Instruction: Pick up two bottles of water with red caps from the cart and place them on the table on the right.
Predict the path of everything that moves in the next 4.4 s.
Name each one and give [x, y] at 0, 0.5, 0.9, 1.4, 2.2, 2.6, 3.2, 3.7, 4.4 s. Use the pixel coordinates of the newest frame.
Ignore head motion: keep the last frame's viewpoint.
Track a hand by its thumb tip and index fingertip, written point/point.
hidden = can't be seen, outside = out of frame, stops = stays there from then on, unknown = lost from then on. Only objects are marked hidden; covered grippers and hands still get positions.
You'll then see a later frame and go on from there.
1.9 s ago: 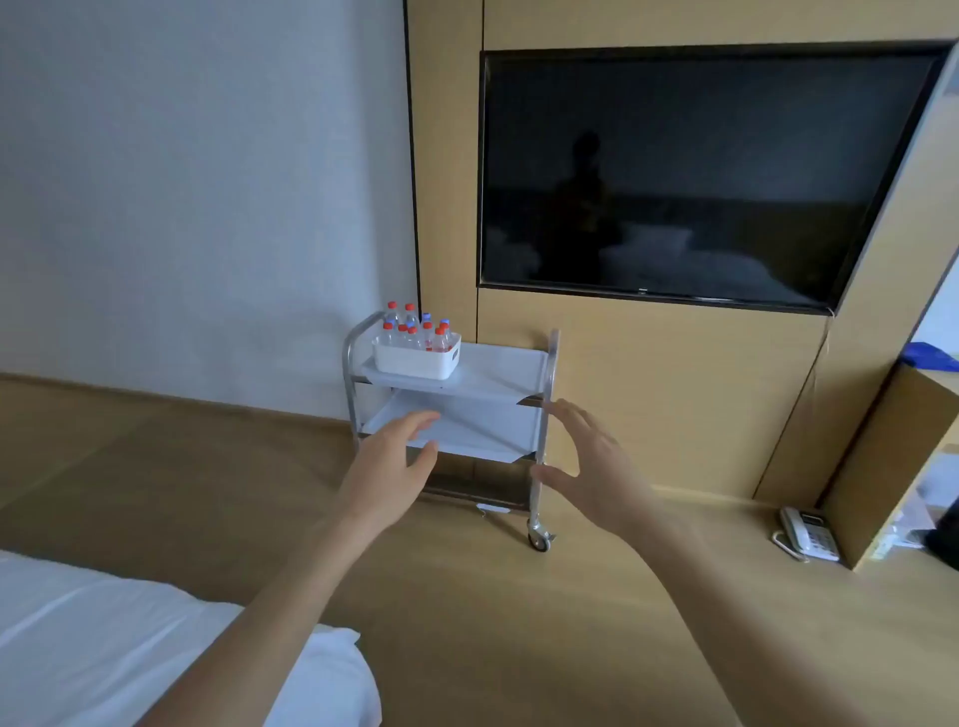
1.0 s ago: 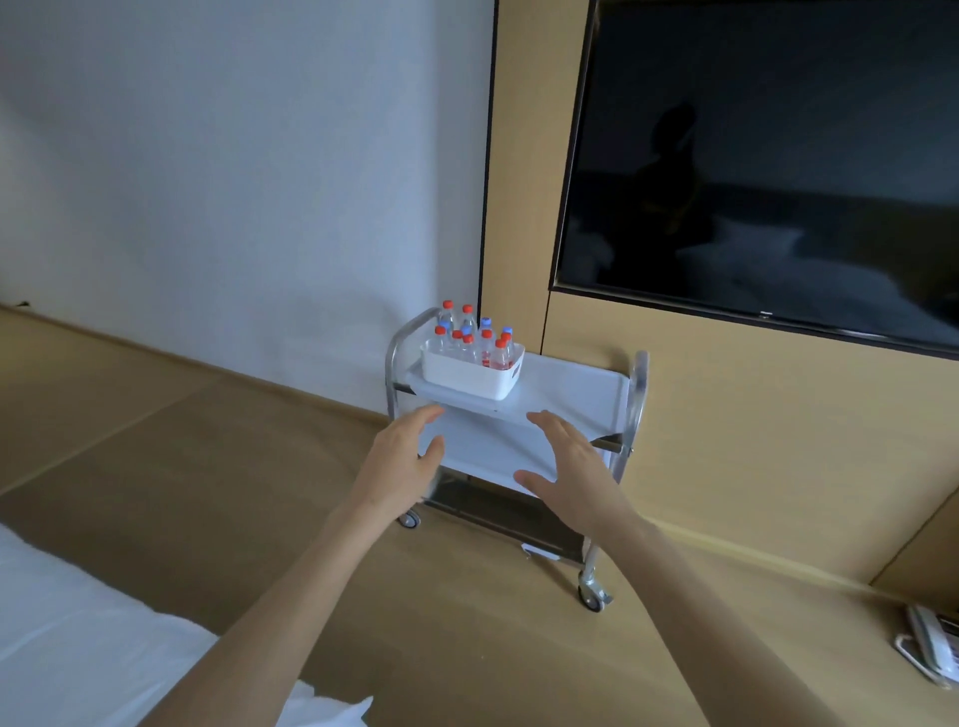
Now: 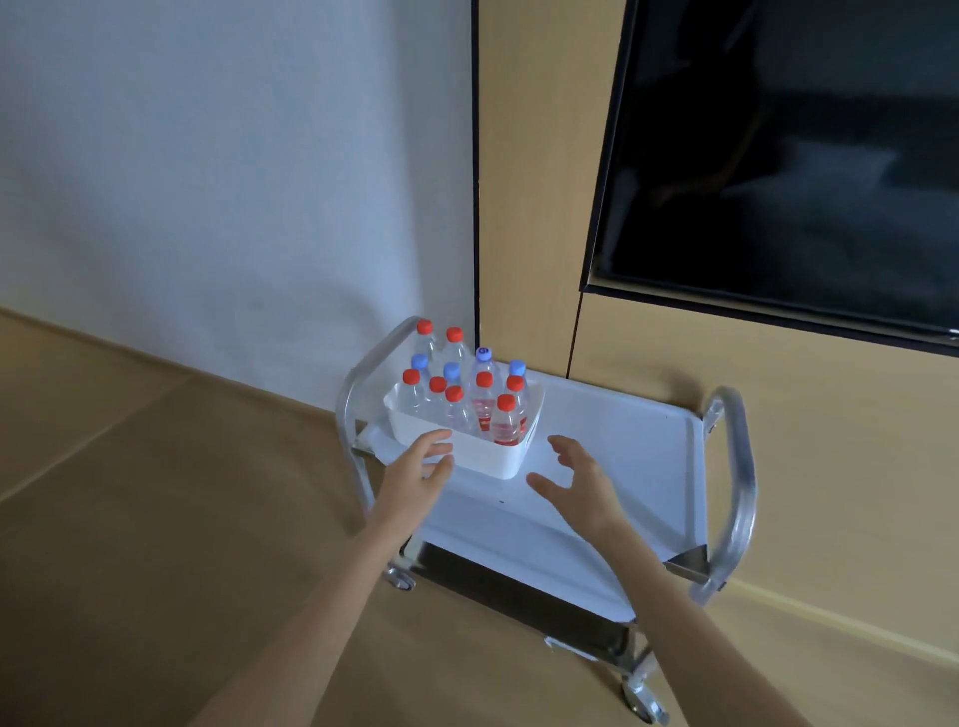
small red-capped water bottle with red label: [505, 427] [505, 427] [505, 427] [504, 424] [500, 408] [492, 376] [478, 385] [475, 387] [465, 379]
small red-capped water bottle with red label: [515, 405] [515, 405] [515, 405] [515, 405] [515, 405] [515, 405] [511, 412] [511, 415] [515, 383]
left hand: [453, 455]/[452, 432] [477, 415]/[474, 399] [496, 408]/[494, 392] [509, 414]/[509, 395] [508, 398]/[507, 384] [489, 355]/[492, 341] [477, 359]/[477, 345] [470, 357]/[472, 347] [462, 344]/[464, 337]
right hand: [528, 475]/[549, 437] [515, 444]/[532, 418] [500, 429]/[519, 406] [503, 436]/[520, 414] [523, 420]/[536, 400] [520, 398]/[531, 379] [509, 403]/[521, 386] [503, 410]/[515, 387] [509, 371]/[521, 358]

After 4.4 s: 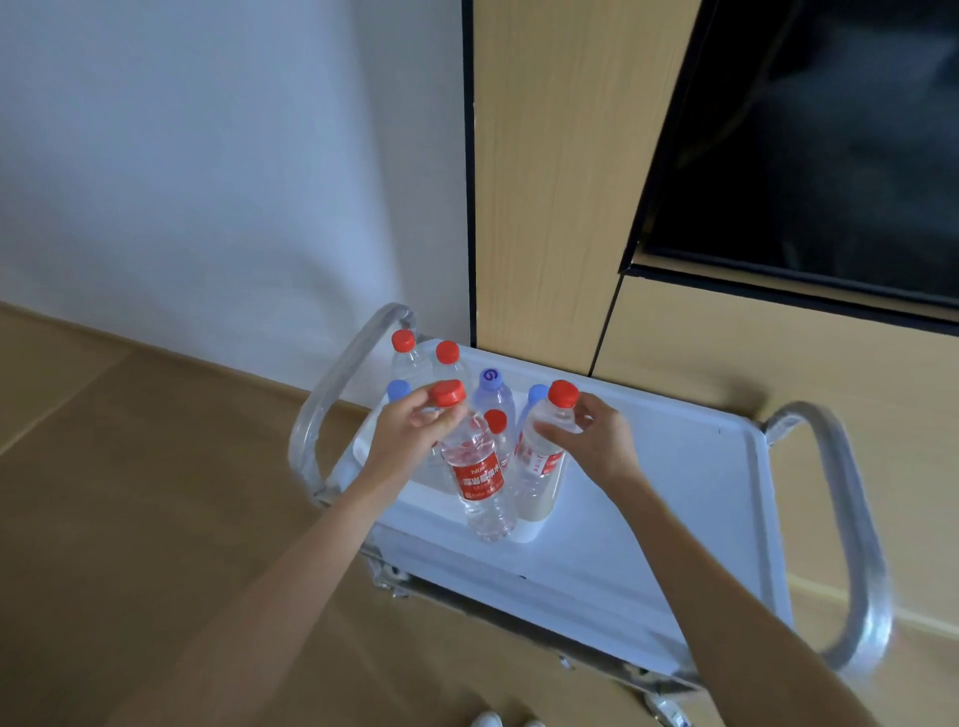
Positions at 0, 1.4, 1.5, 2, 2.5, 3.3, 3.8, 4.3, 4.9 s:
small red-capped water bottle with red label: [474, 465] outside outside hidden hidden hidden outside outside outside
small red-capped water bottle with red label: [544, 442] hidden hidden hidden hidden hidden hidden outside outside
left hand: [466, 404]/[467, 392] outside outside unknown

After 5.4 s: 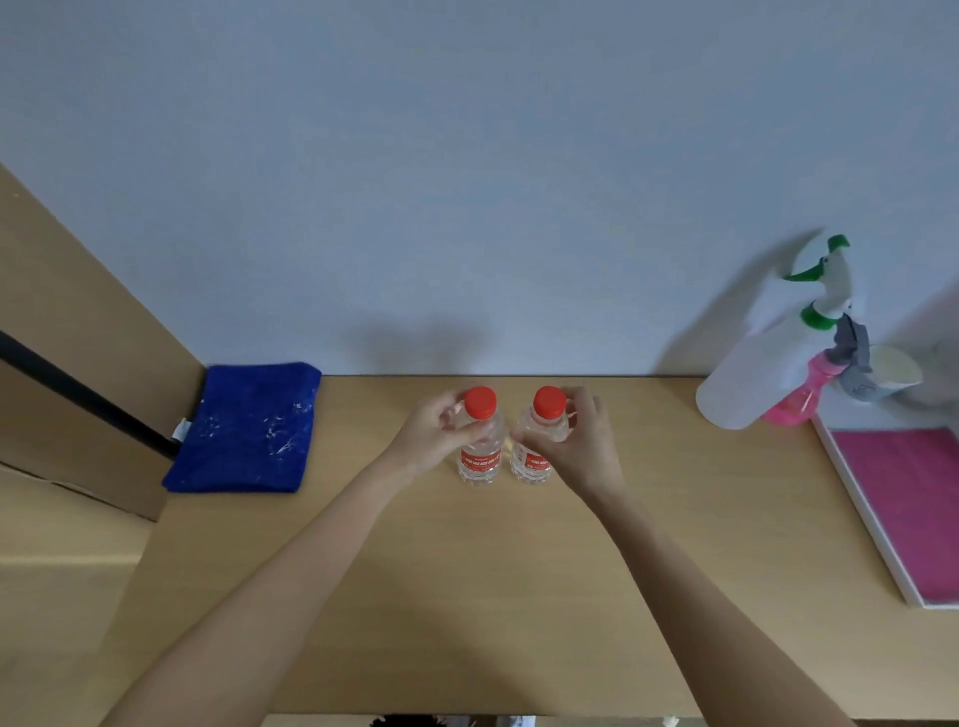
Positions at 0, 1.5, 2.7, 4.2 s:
small red-capped water bottle with red label: [479, 442] [470, 382] [461, 360] [460, 355]
small red-capped water bottle with red label: [538, 439] [518, 380] [508, 355] [506, 354]
left hand: [490, 427]/[491, 397] [480, 423]/[466, 393] [470, 398]/[459, 371] [479, 389]/[449, 361]
right hand: [514, 434]/[547, 398] [499, 420]/[522, 386] [491, 393]/[512, 365] [494, 398]/[516, 369]

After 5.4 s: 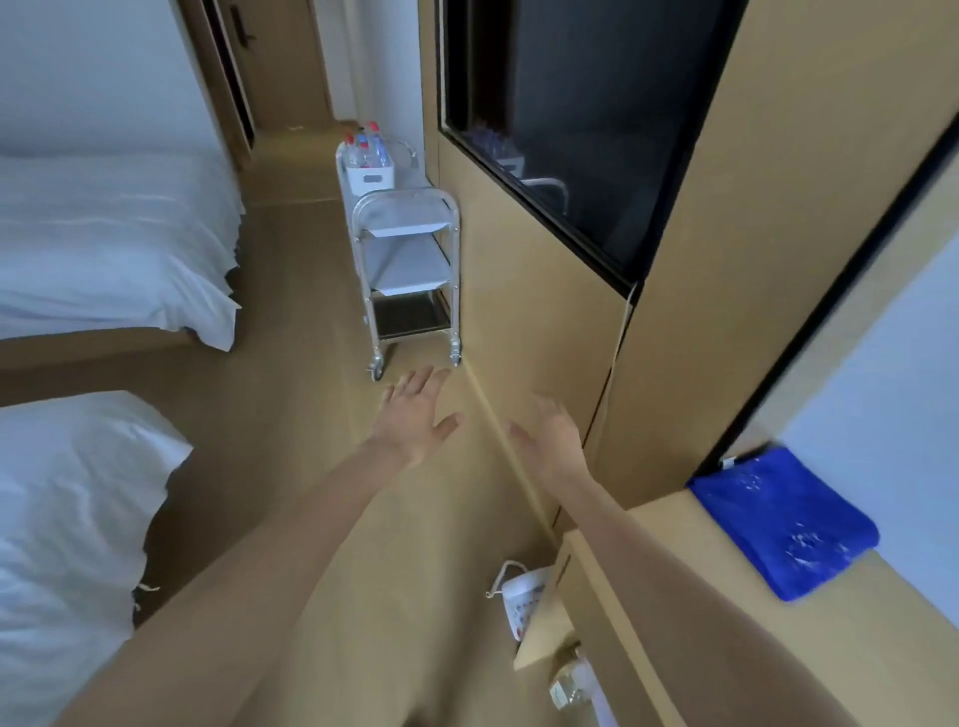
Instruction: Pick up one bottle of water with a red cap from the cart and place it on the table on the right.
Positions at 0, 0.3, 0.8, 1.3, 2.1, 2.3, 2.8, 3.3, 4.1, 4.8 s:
small red-capped water bottle with red label: hidden hidden [368, 160] [368, 160] [368, 160] [368, 160] [368, 160] [368, 160] [369, 161] [367, 130]
left hand: [462, 411]/[446, 366] [338, 337]/[334, 299] [284, 254]/[279, 245] [279, 173]/[280, 162] [310, 134]/[314, 128] [316, 130]/[320, 125] [350, 122]/[356, 121] [360, 135]/[370, 135] [365, 150]/[373, 150] [363, 111]/[371, 107]
right hand: [509, 421]/[531, 391] [391, 336]/[412, 311] [331, 243]/[343, 230] [307, 169]/[317, 162] [333, 139]/[344, 136] [339, 138]/[349, 136] [358, 146]/[371, 147] [360, 162]/[377, 163] [363, 171]/[377, 173] [360, 152]/[376, 149]

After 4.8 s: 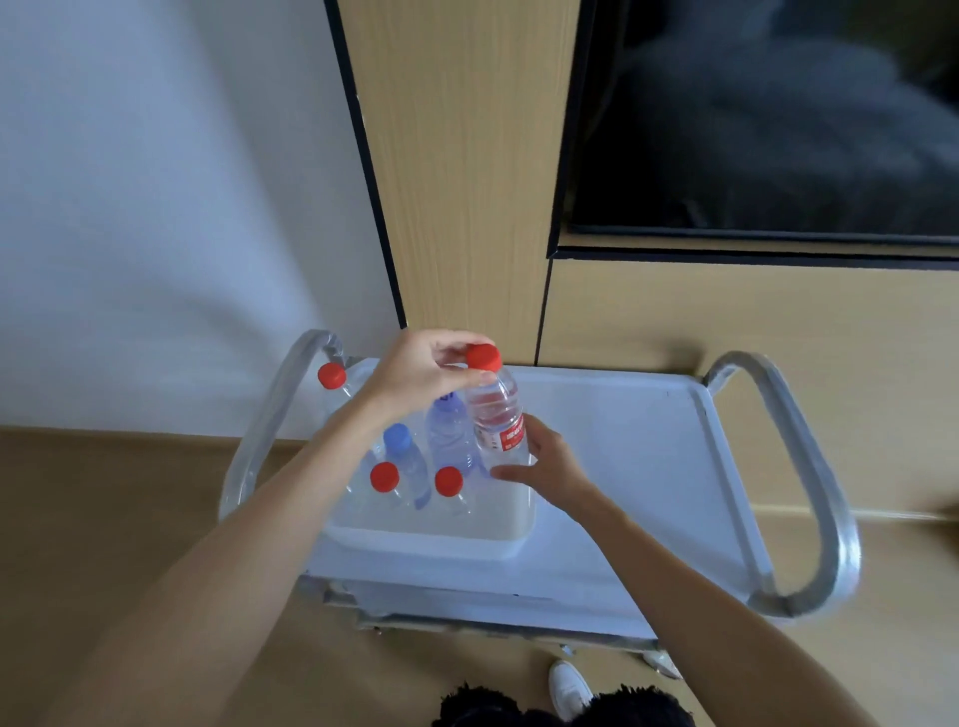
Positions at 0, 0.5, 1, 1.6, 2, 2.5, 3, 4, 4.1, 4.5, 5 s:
small red-capped water bottle with red label: [498, 414] [596, 394] outside outside outside outside outside outside outside outside outside
left hand: [492, 379]/[494, 344] [603, 344]/[614, 301] outside outside outside outside outside outside outside outside outside
right hand: [489, 476]/[499, 426] [562, 461]/[589, 415] [932, 549]/outside outside outside outside outside outside outside outside outside

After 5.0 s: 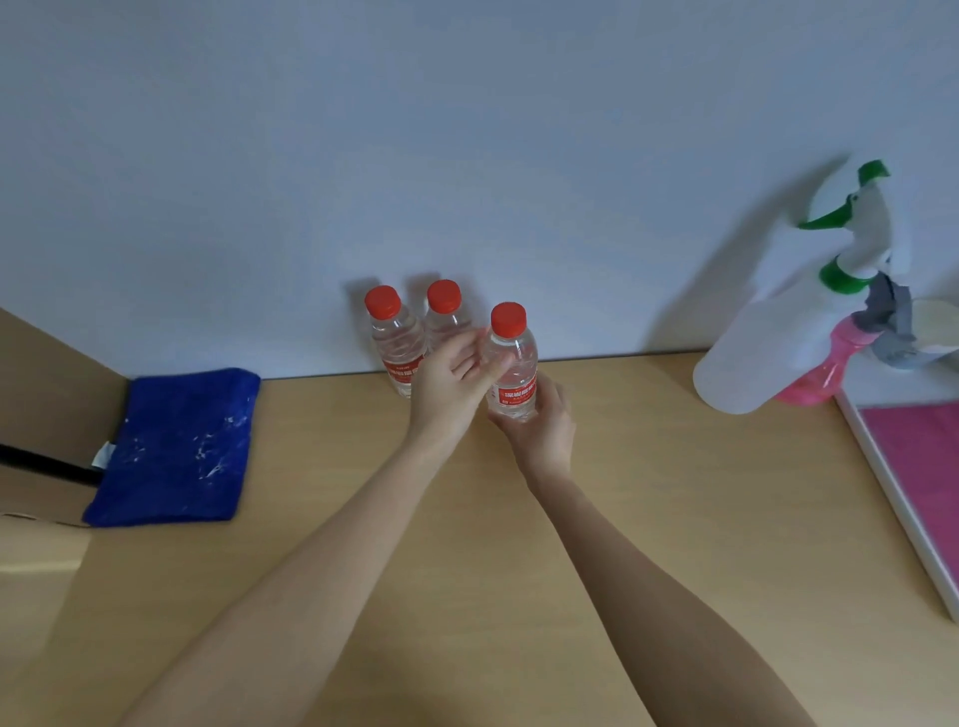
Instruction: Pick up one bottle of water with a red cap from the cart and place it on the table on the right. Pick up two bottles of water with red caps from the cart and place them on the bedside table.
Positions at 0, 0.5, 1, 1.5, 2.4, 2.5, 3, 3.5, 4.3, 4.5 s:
small red-capped water bottle with red label: [511, 364] [509, 338] [505, 339] [508, 338] hidden hidden hidden hidden hidden hidden
left hand: [509, 357]/[493, 336] [495, 364]/[488, 344] [489, 394]/[492, 359] [442, 429]/[444, 399] outside outside unknown
right hand: [487, 412]/[517, 382] [482, 378]/[515, 345] [492, 383]/[521, 355] [493, 390]/[539, 357] outside outside outside outside outside outside

